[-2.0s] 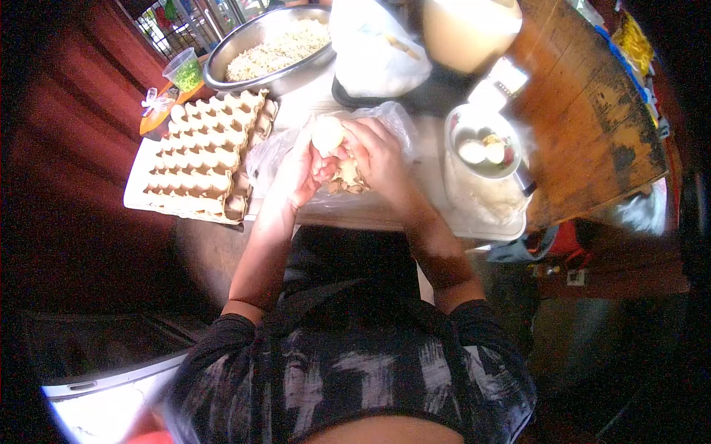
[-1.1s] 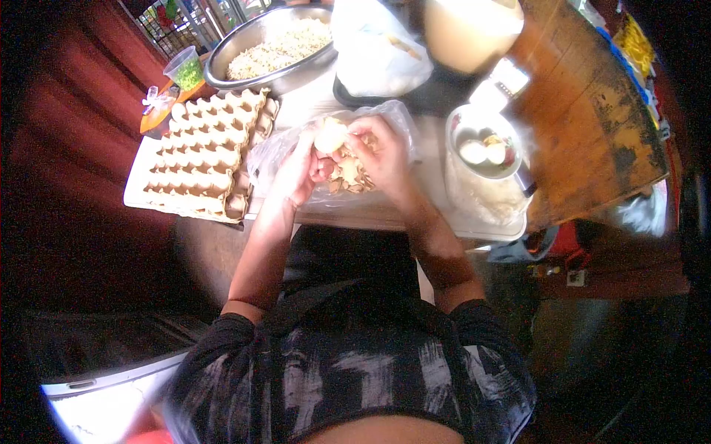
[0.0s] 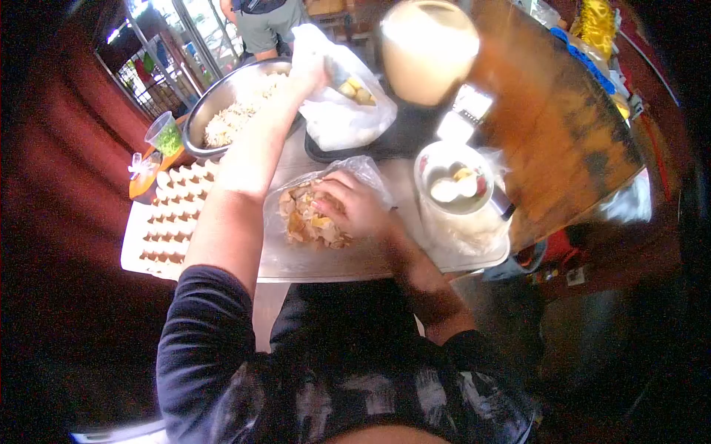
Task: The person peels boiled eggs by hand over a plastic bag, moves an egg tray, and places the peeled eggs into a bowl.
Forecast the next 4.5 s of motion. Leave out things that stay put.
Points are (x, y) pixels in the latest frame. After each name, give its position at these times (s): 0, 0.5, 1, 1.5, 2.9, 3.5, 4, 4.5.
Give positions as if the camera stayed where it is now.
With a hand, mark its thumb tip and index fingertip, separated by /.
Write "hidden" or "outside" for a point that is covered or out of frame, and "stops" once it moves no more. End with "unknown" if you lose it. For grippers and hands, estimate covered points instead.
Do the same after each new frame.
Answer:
pale boiled egg: (163, 179) (163, 179) (169, 193) (179, 215) (305, 200) (293, 190) (323, 186) (320, 190)
left hand: (329, 72)/(327, 48) (214, 97)/(207, 86) (164, 167)/(155, 164) (192, 220)/(165, 200) (305, 194)/(317, 193) (273, 187)/(289, 177) (317, 195)/(323, 189) (311, 197)/(320, 189)
right hand: (319, 201)/(319, 186) (323, 188)/(325, 183) (324, 188)/(323, 180) (325, 183)/(325, 179) (316, 201)/(308, 175) (321, 190)/(317, 172) (329, 184)/(331, 179) (338, 178)/(331, 175)

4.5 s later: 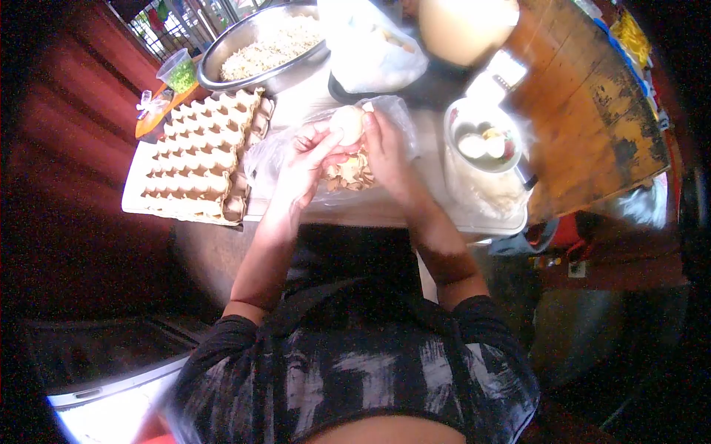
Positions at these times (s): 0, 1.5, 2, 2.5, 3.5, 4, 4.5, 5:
pale boiled egg: (347, 123) (348, 122) (320, 120) (348, 126) (335, 122) (343, 125) (343, 134) (336, 125)
left hand: (337, 128)/(346, 122) (347, 129)/(353, 117) (317, 128)/(319, 111) (350, 135)/(348, 120) (343, 133)/(337, 112) (346, 134)/(346, 118) (337, 123)/(340, 123) (338, 142)/(331, 95)

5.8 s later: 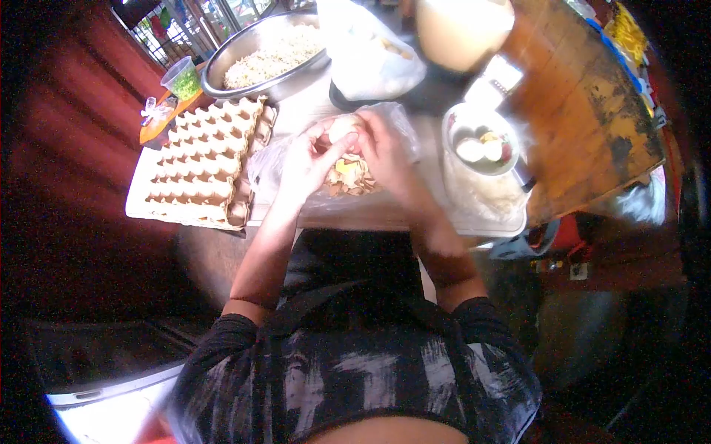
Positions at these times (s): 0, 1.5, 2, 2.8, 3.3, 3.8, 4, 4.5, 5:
pale boiled egg: (343, 130) (287, 105) hidden hidden hidden hidden hidden hidden hidden
clear plastic bag of eggshells: (347, 173) (347, 173) (347, 173) (347, 173) (329, 185) (330, 175) (332, 170) (325, 171) (320, 180)
left hand: (353, 137)/(348, 119) (272, 108)/(283, 99) (357, 36)/(356, 23) (308, 159)/(319, 142) (297, 208)/(303, 188) (314, 202)/(319, 191) (310, 163)/(311, 160) (300, 211)/(302, 190) (297, 184)/(300, 173)
right hand: (356, 127)/(358, 112) (346, 141)/(361, 131) (342, 145)/(354, 126) (366, 134)/(367, 123) (411, 168)/(395, 151) (404, 172)/(398, 170) (398, 147)/(397, 147) (386, 124)/(392, 124) (376, 179)/(368, 161)

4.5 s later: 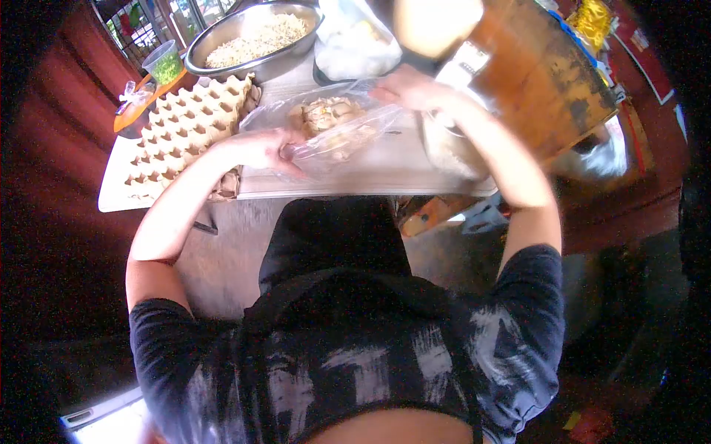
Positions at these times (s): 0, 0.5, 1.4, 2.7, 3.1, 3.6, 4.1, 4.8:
clear plastic bag of eggshells: (331, 124) (332, 126) (332, 128) (343, 107) (339, 123) (338, 115) (325, 109) (225, 107)
empty cardboard egg tray: (189, 132) (189, 132) (189, 132) (189, 132) (189, 132) (189, 132) (189, 132) (166, 146)
left hand: (299, 171)/(298, 154) (294, 148)/(294, 139) (316, 136)/(309, 135) (297, 72)/(292, 60) (289, 161)/(303, 117) (294, 150)/(314, 102) (218, 114)/(199, 95) (107, 158)/(104, 155)
right hand: (378, 92)/(381, 93) (378, 132)/(371, 115) (372, 110)/(368, 101) (417, 63)/(410, 48) (383, 121)/(377, 96) (388, 106)/(380, 77) (349, 80)/(337, 66) (232, 147)/(229, 145)

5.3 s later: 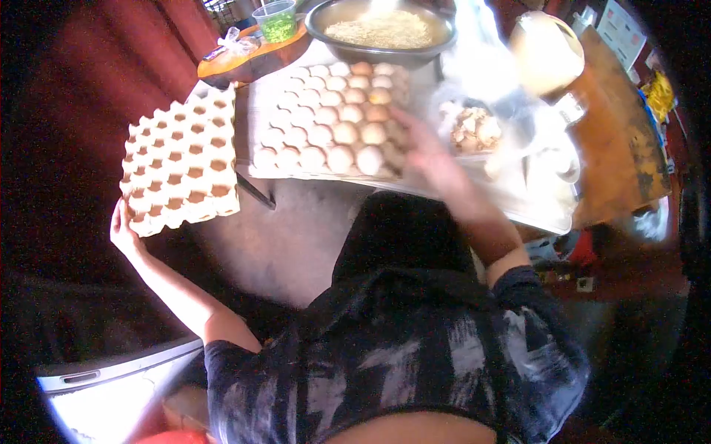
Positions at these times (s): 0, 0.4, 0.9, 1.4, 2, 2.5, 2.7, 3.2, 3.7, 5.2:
empty cardboard egg tray: (181, 161) (229, 151) (224, 175) (224, 175) (224, 175) (224, 175) (224, 175) hidden hidden hidden
cardboard tray full of eggs: (331, 120) (382, 131) (391, 133) (389, 138) (240, 116) (233, 122) (229, 122) (240, 117) (246, 116) (246, 116)
brown boiled egg: hidden hidden hidden hidden hidden hidden hidden hidden (338, 110) (519, 180)
left hand: (123, 200)/(121, 196) (162, 161)/(162, 157) (328, 116)/(318, 115) (290, 107)/(308, 106) (168, 161)/(180, 152) (181, 172)/(190, 164) (188, 166)/(192, 162) (204, 164)/(188, 158) (401, 114)/(398, 76) (395, 109)/(390, 102)
right hand: (400, 104)/(390, 99) (455, 110)/(444, 112) (467, 111)/(453, 110) (477, 106)/(461, 111) (235, 33)/(255, 46) (214, 50)/(220, 52) (210, 54)/(219, 57) (274, 148)/(278, 134) (330, 118)/(333, 99) (516, 185)/(525, 174)

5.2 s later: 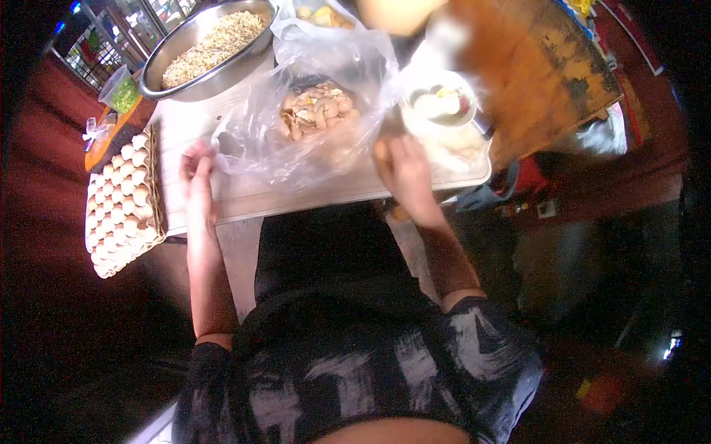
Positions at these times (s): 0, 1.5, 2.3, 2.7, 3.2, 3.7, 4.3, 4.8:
clear plastic bag of eggshells: (313, 114) (265, 123) (267, 136) (259, 131) (254, 131) (252, 124) (254, 134) (255, 150)
brown boiled egg: (382, 150) hidden (387, 135) (387, 135) (387, 135) (387, 135) (371, 125) (239, 105)
left hand: (205, 149)/(202, 141) (166, 129)/(165, 130) (168, 139)/(180, 114) (209, 153)/(187, 103) (220, 190)/(206, 125) (224, 147)/(210, 116) (274, 193)/(278, 167) (218, 99)/(242, 92)
right hand: (381, 157)/(386, 141) (337, 65)/(328, 62) (318, 108)/(323, 72) (313, 128)/(302, 74) (300, 124)/(276, 79) (378, 110)/(374, 92) (369, 141)/(372, 115) (234, 125)/(223, 83)

